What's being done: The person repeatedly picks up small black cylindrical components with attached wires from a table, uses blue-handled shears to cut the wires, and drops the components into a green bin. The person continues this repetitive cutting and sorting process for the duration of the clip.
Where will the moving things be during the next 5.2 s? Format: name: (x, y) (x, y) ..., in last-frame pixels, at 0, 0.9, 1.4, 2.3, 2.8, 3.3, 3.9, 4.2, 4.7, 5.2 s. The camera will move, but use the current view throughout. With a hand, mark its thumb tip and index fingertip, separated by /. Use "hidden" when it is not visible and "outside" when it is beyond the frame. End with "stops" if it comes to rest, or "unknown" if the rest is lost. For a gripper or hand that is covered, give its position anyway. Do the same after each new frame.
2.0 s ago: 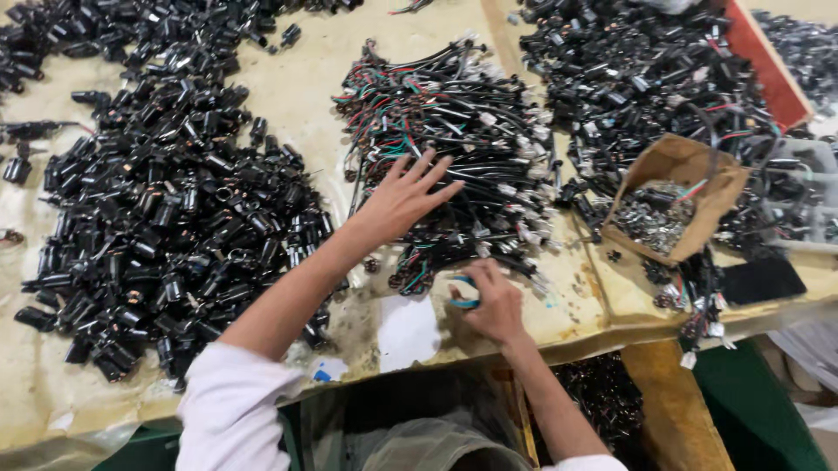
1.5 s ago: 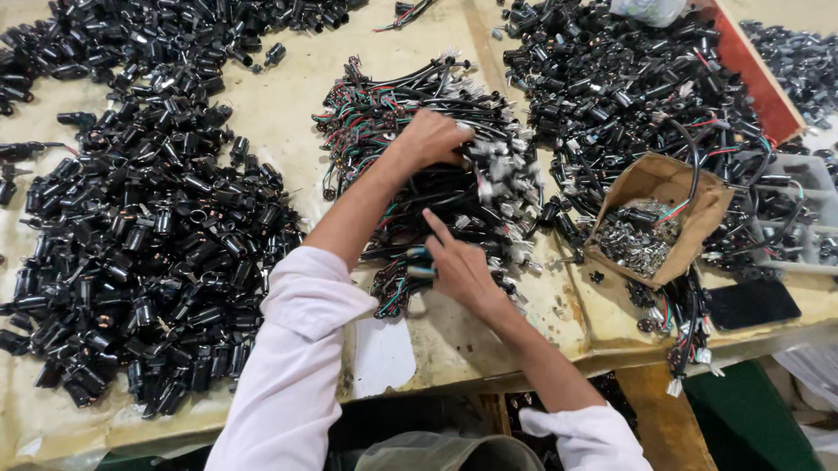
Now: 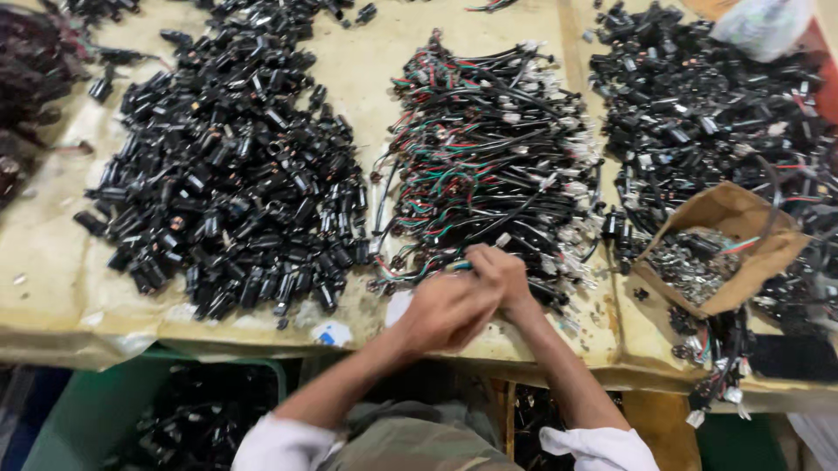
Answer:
blue-handled pliers: (461, 267) (376, 195) (412, 111) (474, 248) (393, 240) (397, 296) (389, 320) (446, 344) (403, 379) (445, 411)
black cylindrical switch: hidden hidden hidden hidden hidden (338, 244) (279, 308) (301, 376) (347, 403) (363, 417)
left hand: (487, 312)/(495, 297) (342, 382)/(344, 392) (330, 384)/(337, 388) (337, 364)/(334, 355) (346, 280)/(318, 238) (367, 245)/(346, 236) (339, 300)/(331, 274) (361, 369)/(364, 347) (386, 412)/(382, 386) (401, 428)/(391, 411)
right hand: (463, 286)/(462, 259) (373, 208)/(396, 197) (417, 138)/(430, 117) (461, 249)/(476, 237) (386, 249)/(394, 229) (385, 310)/(388, 297) (383, 318)/(397, 308) (389, 350)/(401, 336) (370, 392)/(382, 381) (400, 412)/(418, 404)

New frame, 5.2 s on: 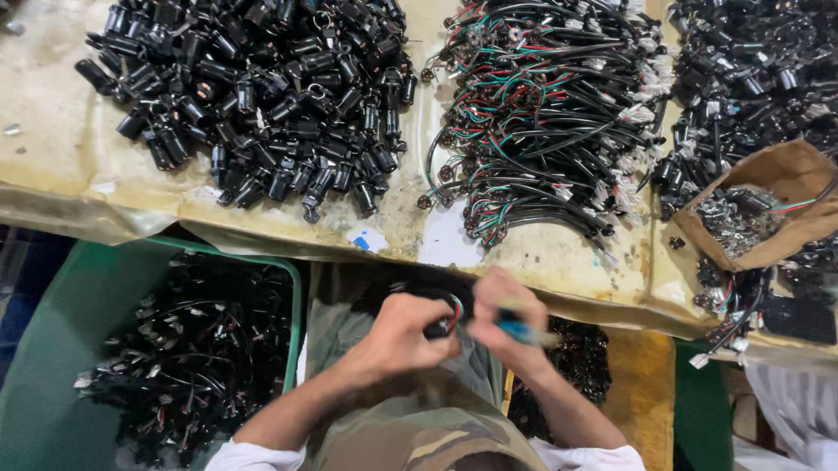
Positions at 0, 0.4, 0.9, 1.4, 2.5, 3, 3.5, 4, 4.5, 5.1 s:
blue-handled pliers: (519, 328) (569, 343) (555, 351) (516, 174) (435, 254) (466, 316) (463, 294) (541, 348) (467, 185) (431, 252)
black cylindrical switch: (439, 324) (458, 383) (466, 355) (373, 337) (350, 341) hidden hidden hidden hidden hidden
black cylindrical switch: hidden hidden hidden hidden (399, 235) (426, 326) (422, 312) (451, 348) (373, 352) hidden
black wire harness: (454, 304) (479, 386) (454, 347) (436, 317) (409, 327) hidden hidden hidden hidden hidden
black wire harness: hidden hidden hidden hidden hidden hidden (442, 250) (462, 270) (433, 391) hidden
left hand: (455, 344)/(447, 327) (471, 404)/(457, 381) (482, 379)/(479, 355) (379, 360)/(389, 337) (405, 229)/(417, 242) (441, 352)/(439, 329) (440, 323)/(438, 304) (466, 355)/(468, 329) (387, 370)/(411, 355) (350, 229)/(371, 203)
right hand: (476, 324)/(485, 321) (606, 374)/(535, 378) (554, 375)/(522, 359) (506, 173)/(513, 160) (431, 256)/(438, 241) (442, 332)/(452, 312) (436, 298)/(453, 295) (530, 362)/(502, 358) (465, 196)/(478, 185) (421, 263)/(432, 245)

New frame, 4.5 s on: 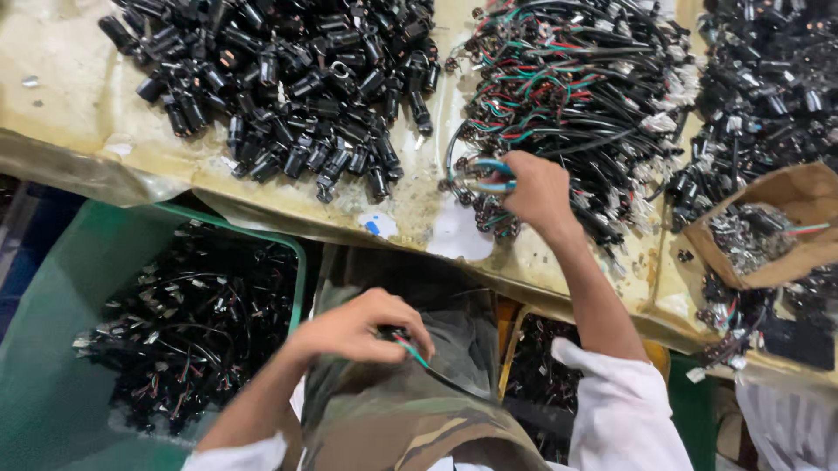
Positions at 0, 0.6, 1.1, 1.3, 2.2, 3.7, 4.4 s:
blue-handled pliers: (490, 177) (448, 241) (454, 245) (475, 254) (573, 316) (449, 242) (467, 246)
black cylindrical switch: hidden hidden (404, 201) (422, 233) (464, 351) hidden hidden
left hand: (401, 352)/(425, 340) (370, 210)/(394, 186) (381, 184)/(419, 190) (426, 216)/(436, 232) (476, 359)/(467, 339) (397, 139)/(416, 107) (438, 215)/(458, 191)
right hand: (487, 187)/(500, 178) (437, 251)/(450, 234) (462, 260)/(461, 237) (475, 258)/(476, 241) (612, 338)/(546, 331) (448, 248)/(457, 234) (470, 257)/(471, 233)

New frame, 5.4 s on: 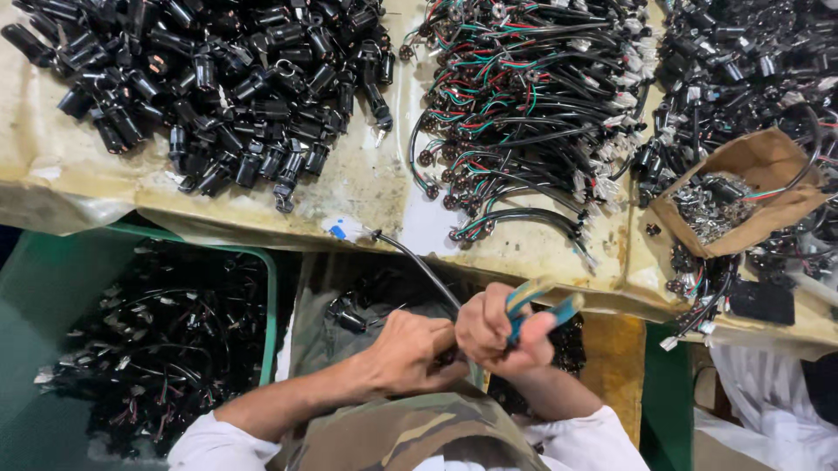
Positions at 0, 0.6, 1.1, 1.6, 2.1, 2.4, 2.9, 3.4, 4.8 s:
blue-handled pliers: (537, 310) (494, 180) (443, 248) (598, 177) (423, 218) (414, 219) (428, 225) (425, 228) (458, 312)
black cylindrical switch: (448, 355) (383, 342) hidden hidden hidden hidden hidden hidden hidden
black cylindrical switch: hidden hidden hidden hidden hidden (387, 39) (393, 113) (389, 213) (422, 320)
black wire harness: (422, 267) (467, 354) (428, 343) hidden hidden hidden hidden hidden hidden
left hand: (459, 372)/(444, 356) (387, 360)/(404, 344) (408, 150)/(405, 125) (400, 88)/(398, 53) (372, 97)/(396, 91) (406, 56)/(397, 37) (396, 126)/(407, 104) (403, 226)/(409, 207) (437, 339)/(436, 325)
right hand: (557, 328)/(509, 333) (490, 183)/(506, 171) (458, 241)/(449, 229) (576, 136)/(564, 142) (418, 228)/(420, 211) (431, 228)/(419, 202) (419, 224)/(432, 215) (427, 234)/(426, 214) (450, 326)/(443, 307)

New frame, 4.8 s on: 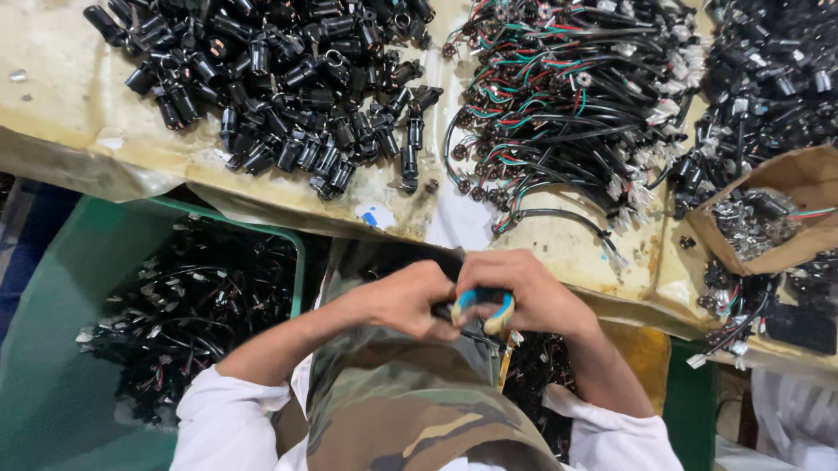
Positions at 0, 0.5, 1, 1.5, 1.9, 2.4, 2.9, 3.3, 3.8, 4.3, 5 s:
blue-handled pliers: (482, 306) (568, 331) (568, 237) (526, 174) (655, 108) (465, 213) (490, 215) (495, 293) (588, 309) (622, 171) (664, 101)
black cylindrical switch: (443, 311) (471, 361) (377, 334) hidden hidden hidden hidden hidden hidden hidden hidden
black cylindrical switch: hidden hidden hidden hidden (401, 63) (432, 212) (437, 230) (451, 296) (470, 336) (397, 331) hidden
black wire harness: hidden (488, 263) (425, 362) (447, 312) (447, 312) (447, 312) (447, 312) hidden hidden hidden hidden
black wire harness: hidden hidden hidden hidden hidden hidden hidden hidden (467, 242) (474, 297) hidden
left hand: (456, 332)/(456, 317) (477, 382)/(466, 358) (403, 366)/(421, 357) (433, 125)/(428, 102) (420, 74)/(407, 61) (411, 188)/(439, 207) (451, 240)/(456, 225) (464, 315)/(465, 296) (469, 341)/(466, 319) (427, 346)/(442, 326) (417, 179)/(401, 170)
right hand: (472, 320)/(467, 299) (603, 357)/(539, 347) (513, 219)/(536, 224) (517, 193)/(514, 162) (596, 105)/(601, 111) (472, 231)/(470, 199) (482, 218)/(489, 202) (495, 304)/(497, 285) (568, 321)/(537, 313) (578, 155)/(587, 166) (609, 63)/(625, 67)

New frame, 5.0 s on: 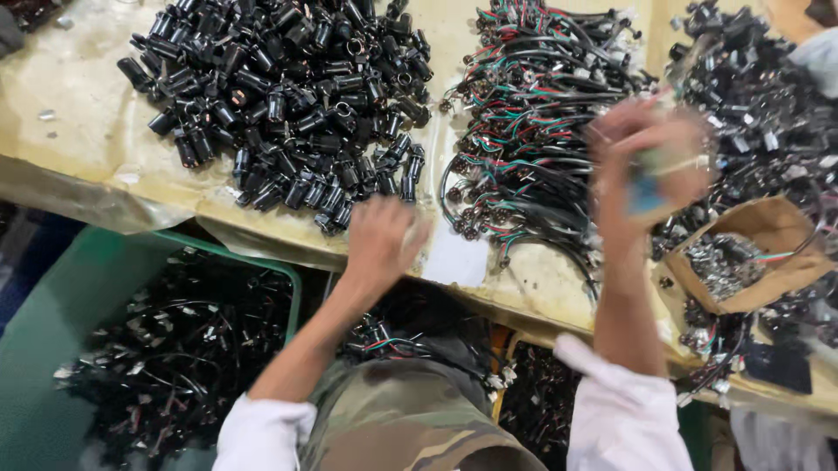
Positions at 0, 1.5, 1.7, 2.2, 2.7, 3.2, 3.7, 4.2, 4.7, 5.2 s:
blue-handled pliers: (648, 183) (563, 323) (491, 351) (556, 359) (560, 322) (562, 179) (467, 274) (466, 278) (504, 321) (554, 342)
black cylindrical switch: hidden (446, 317) (452, 356) (465, 386) (468, 368) (388, 338) hidden hidden hidden hidden
black cylindrical switch: hidden (417, 215) (417, 215) (417, 215) (417, 215) (417, 215) (431, 239) (434, 281) (455, 327) (472, 383)
black wire harness: (605, 164) (525, 252) (481, 276) (493, 292) (495, 274) (449, 360) (448, 368) (448, 368) hidden hidden
black wire harness: hidden hidden hidden hidden hidden hidden hidden hidden (438, 265) (454, 305)
left hand: (424, 236)/(409, 227) (458, 339)/(468, 314) (463, 380)/(461, 363) (479, 398)/(469, 385) (485, 378)/(483, 357) (402, 362)/(406, 335) (439, 248)/(433, 225) (453, 300)/(445, 274) (467, 355)/(462, 335) (483, 402)/(476, 387)
right hand: (598, 148)/(612, 153) (497, 311)/(504, 302) (472, 356)/(477, 339) (565, 366)/(530, 374) (551, 309)/(528, 331) (543, 181)/(545, 178) (475, 282)/(481, 259) (466, 287)/(471, 265) (469, 323)/(476, 318) (570, 336)/(533, 358)

